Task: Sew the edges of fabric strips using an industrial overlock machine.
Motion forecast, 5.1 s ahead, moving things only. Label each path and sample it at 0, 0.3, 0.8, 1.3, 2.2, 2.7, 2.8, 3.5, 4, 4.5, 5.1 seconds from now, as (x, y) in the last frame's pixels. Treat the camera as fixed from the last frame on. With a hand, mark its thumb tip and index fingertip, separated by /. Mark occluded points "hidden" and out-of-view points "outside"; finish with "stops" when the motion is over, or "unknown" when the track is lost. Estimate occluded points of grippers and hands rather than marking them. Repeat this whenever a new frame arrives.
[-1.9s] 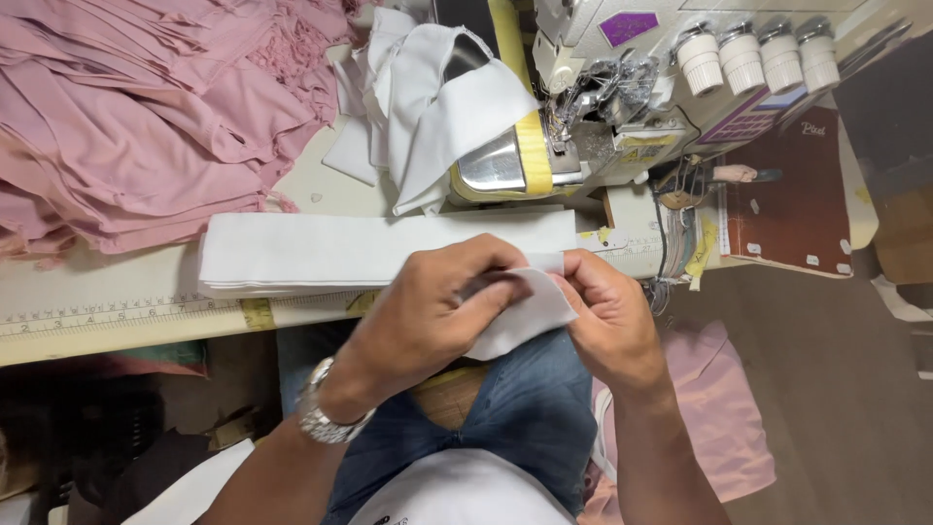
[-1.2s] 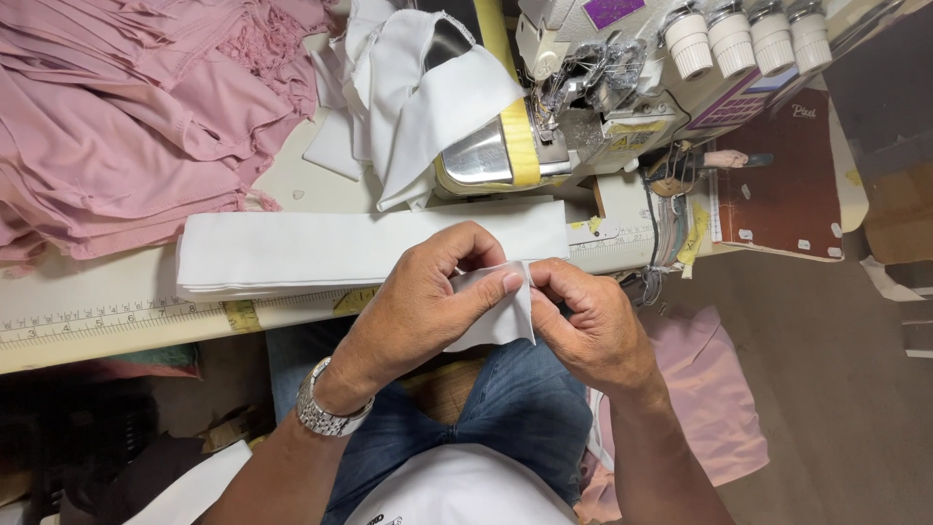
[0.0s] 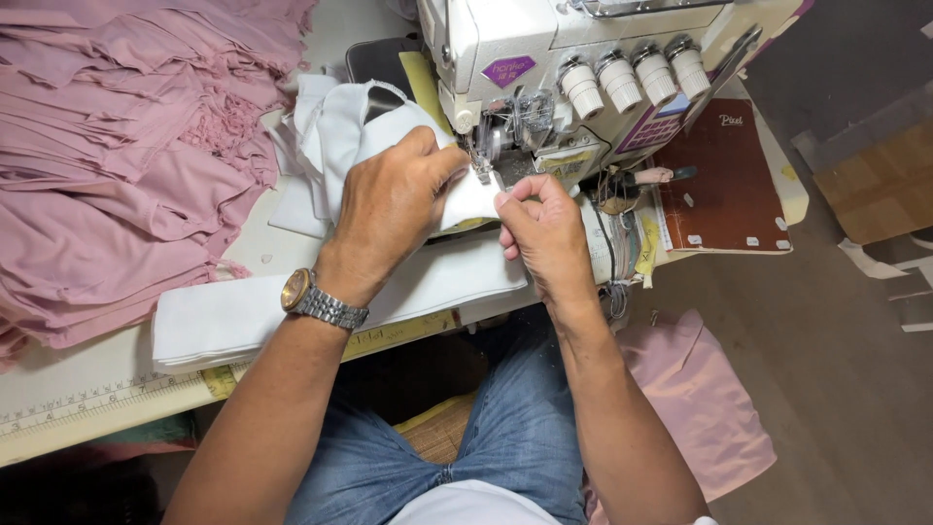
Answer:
white fabric strip: (466, 198) (421, 143) (389, 152) (389, 152) (389, 152) (389, 152) (389, 152) hidden hidden hidden hidden
white fabric strip: (262, 312) (262, 312) (262, 312) (333, 297) (464, 335) (443, 344) (445, 343) (475, 215) (442, 196) (386, 158) (386, 158)
left hand: (459, 168)/(459, 179) (402, 121)/(392, 117) (501, 267)/(499, 262) (458, 287)/(463, 260) (447, 310)/(457, 308) (448, 304)/(435, 313) (449, 303)/(434, 312) (471, 198)/(475, 188) (449, 167)/(442, 171) (461, 274)/(481, 263) (409, 309)/(402, 262)
right hand: (497, 198)/(509, 196) (506, 210)/(509, 213) (562, 256)/(559, 253) (492, 256)/(485, 268) (469, 315)/(457, 301) (466, 309)/(454, 302) (468, 309)/(456, 304) (504, 214)/(506, 199) (491, 202)/(500, 203) (558, 261)/(556, 260) (506, 265)/(496, 277)

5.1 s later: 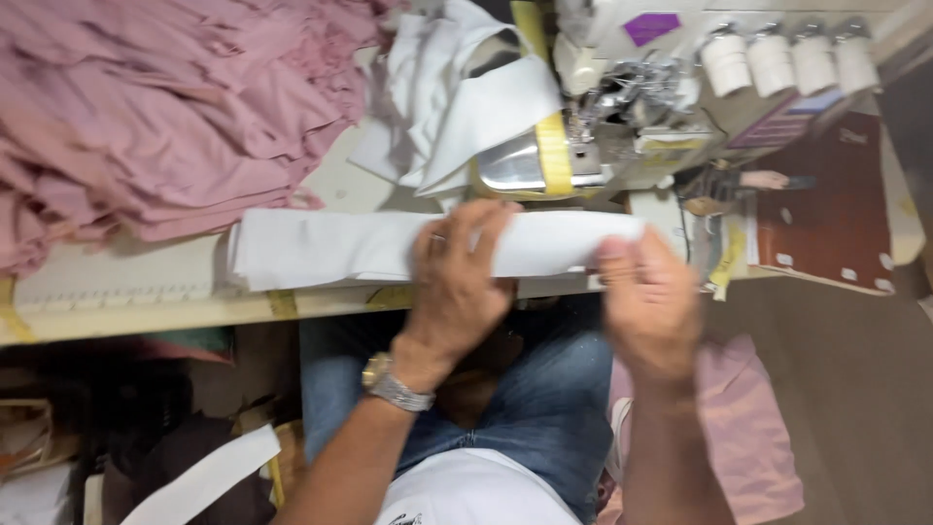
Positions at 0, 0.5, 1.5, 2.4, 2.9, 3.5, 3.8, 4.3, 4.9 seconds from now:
white fabric strip: (408, 245) (369, 252) (550, 314) (588, 180) (545, 117) (510, 110) stops
white fabric strip: hidden hidden (420, 236) (420, 236) (420, 236) (420, 236) (426, 264) (415, 257) (412, 279)
left hand: (501, 266)/(511, 216) (199, 241)/(195, 205) (570, 276)/(553, 277) (586, 153)/(589, 158) (530, 91)/(525, 69) (590, 267)/(592, 260) (590, 268)/(590, 273) (507, 271)/(510, 211) (299, 248)/(274, 206)
right hand: (621, 240)/(601, 251) (607, 259)/(613, 278) (574, 295)/(554, 283) (616, 183)/(623, 172) (611, 185)/(615, 187) (662, 263)/(656, 258) (673, 273)/(655, 273) (584, 220)/(566, 239) (580, 265)/(577, 280)

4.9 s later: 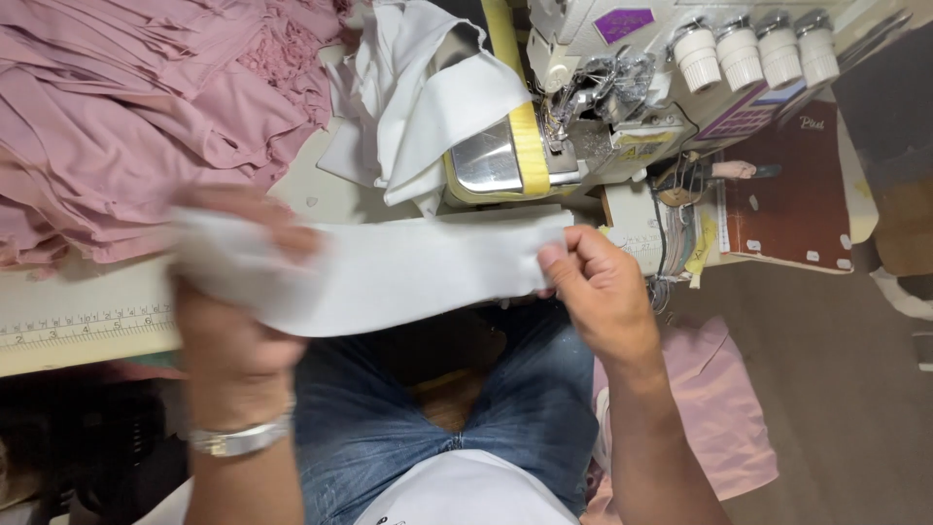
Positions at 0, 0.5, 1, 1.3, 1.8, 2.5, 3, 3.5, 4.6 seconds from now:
white fabric strip: (379, 277) (516, 315) (531, 279) (553, 171) (556, 176) (505, 100) (466, 87) stops
white fabric strip: hidden (368, 244) (368, 244) (368, 244) (368, 244) (368, 244) (368, 244) (373, 258) (410, 256)
left hand: (257, 253)/(226, 212) (532, 274)/(514, 281) (530, 253)/(526, 220) (546, 152)/(551, 149) (551, 147)/(545, 157) (500, 67)/(491, 59) (406, 146)/(401, 104) (550, 251)/(544, 244) (374, 276)/(352, 232)
right hand: (548, 251)/(546, 266) (536, 285)/(521, 280) (552, 248)/(537, 244) (575, 176)/(581, 163) (574, 186)/(565, 150) (569, 176)/(571, 158) (610, 253)/(607, 231) (633, 244)/(626, 228) (520, 239)/(523, 255)

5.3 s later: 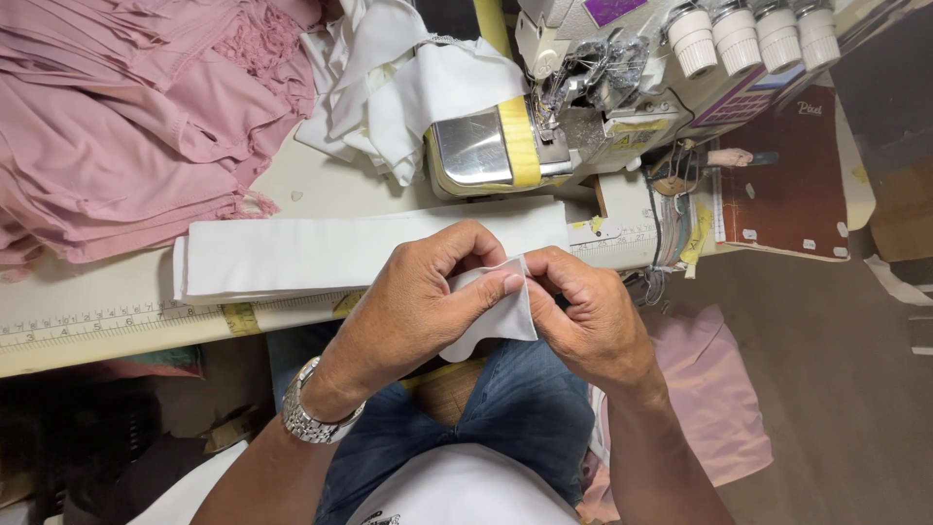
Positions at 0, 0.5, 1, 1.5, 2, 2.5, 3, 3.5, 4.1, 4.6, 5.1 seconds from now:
white fabric strip: (499, 318) (506, 313) (541, 175) (505, 131) (458, 110) (458, 110) (458, 110) (458, 110) (458, 110) hidden hidden
white fabric strip: (350, 252) (350, 252) (350, 252) (350, 252) (350, 252) (391, 280) (393, 253) (508, 342) (506, 327) (549, 197) (537, 179)
left hand: (517, 278)/(500, 283) (519, 277)/(507, 240) (539, 150)/(540, 156) (498, 111)/(503, 108) (541, 244)/(560, 228) (564, 262)/(561, 265) (143, 286)/(159, 237) (527, 289)/(525, 292) (524, 280)/(514, 274) (542, 173)/(541, 173) (526, 140)/(528, 145)
right hand: (521, 283)/(507, 283) (534, 273)/(517, 277) (572, 178)/(579, 166) (570, 176)/(577, 173) (634, 231)/(632, 223) (605, 252)/(587, 255) (612, 227)/(603, 235) (539, 283)/(527, 292) (532, 303)/(506, 289) (568, 193)/(574, 177) (563, 180)/(571, 174)

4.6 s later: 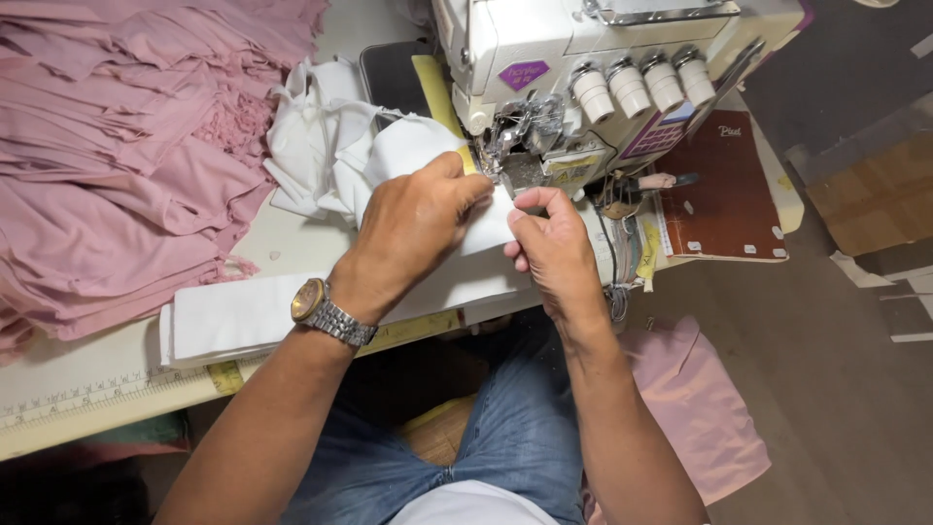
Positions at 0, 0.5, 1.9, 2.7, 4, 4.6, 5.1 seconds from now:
white fabric strip: (485, 219) (475, 204) (398, 187) (398, 187) (398, 187) hidden hidden
white fabric strip: (270, 311) (270, 311) (331, 333) (262, 345) (465, 352) (479, 227) (482, 234)
left hand: (483, 200)/(483, 200) (467, 174)/(470, 178) (498, 306)/(496, 311) (5, 377)/(17, 311) (472, 318)/(461, 287) (471, 195)/(471, 206) (477, 203)/(479, 211)
right hand: (512, 215)/(516, 202) (506, 205)/(514, 199) (558, 291)/(536, 292) (507, 270)/(504, 283) (486, 316)/(469, 318) (504, 220)/(512, 209) (511, 230)/(503, 205)

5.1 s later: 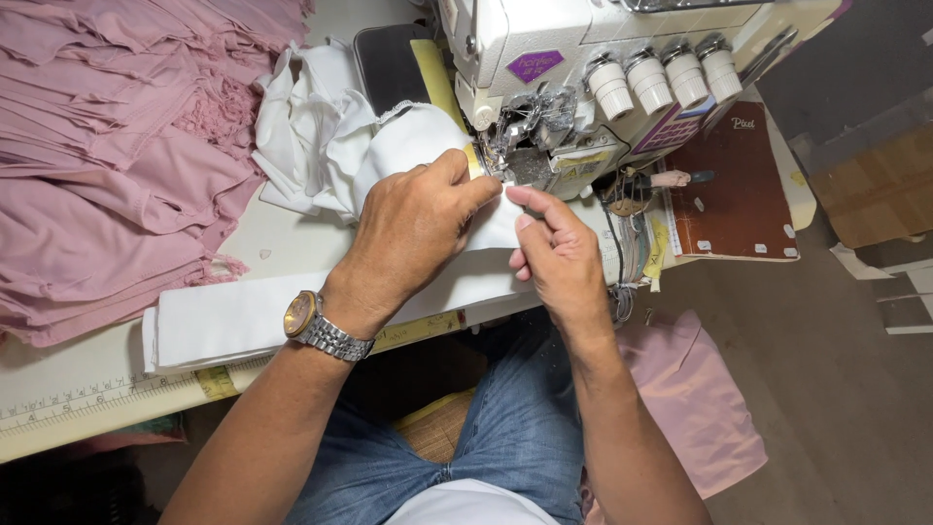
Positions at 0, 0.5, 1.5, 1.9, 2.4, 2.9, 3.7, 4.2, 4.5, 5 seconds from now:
white fabric strip: (490, 223) (459, 181) (386, 169) (386, 169) (386, 169) (386, 169) (386, 169) hidden hidden hidden
white fabric strip: (255, 316) (255, 316) (320, 317) (323, 314) (266, 317) (453, 344) (478, 287) (475, 224) (442, 170) (399, 167)
left hand: (486, 191)/(487, 199) (442, 152)/(448, 169) (506, 285)/(502, 286) (487, 302)/(489, 283) outside (447, 310)/(445, 323) (472, 250)/(477, 240) (461, 189)/(465, 202) (432, 143)/(430, 155) (506, 277)/(511, 261)
right hand: (520, 218)/(511, 193) (512, 204)/(515, 185) (599, 271)/(592, 264) (501, 273)/(497, 284) (521, 255)/(523, 273) (467, 308)/(459, 311) (513, 243)/(504, 235) (504, 215)/(514, 204) (506, 209)/(511, 206) (574, 262)/(572, 255)

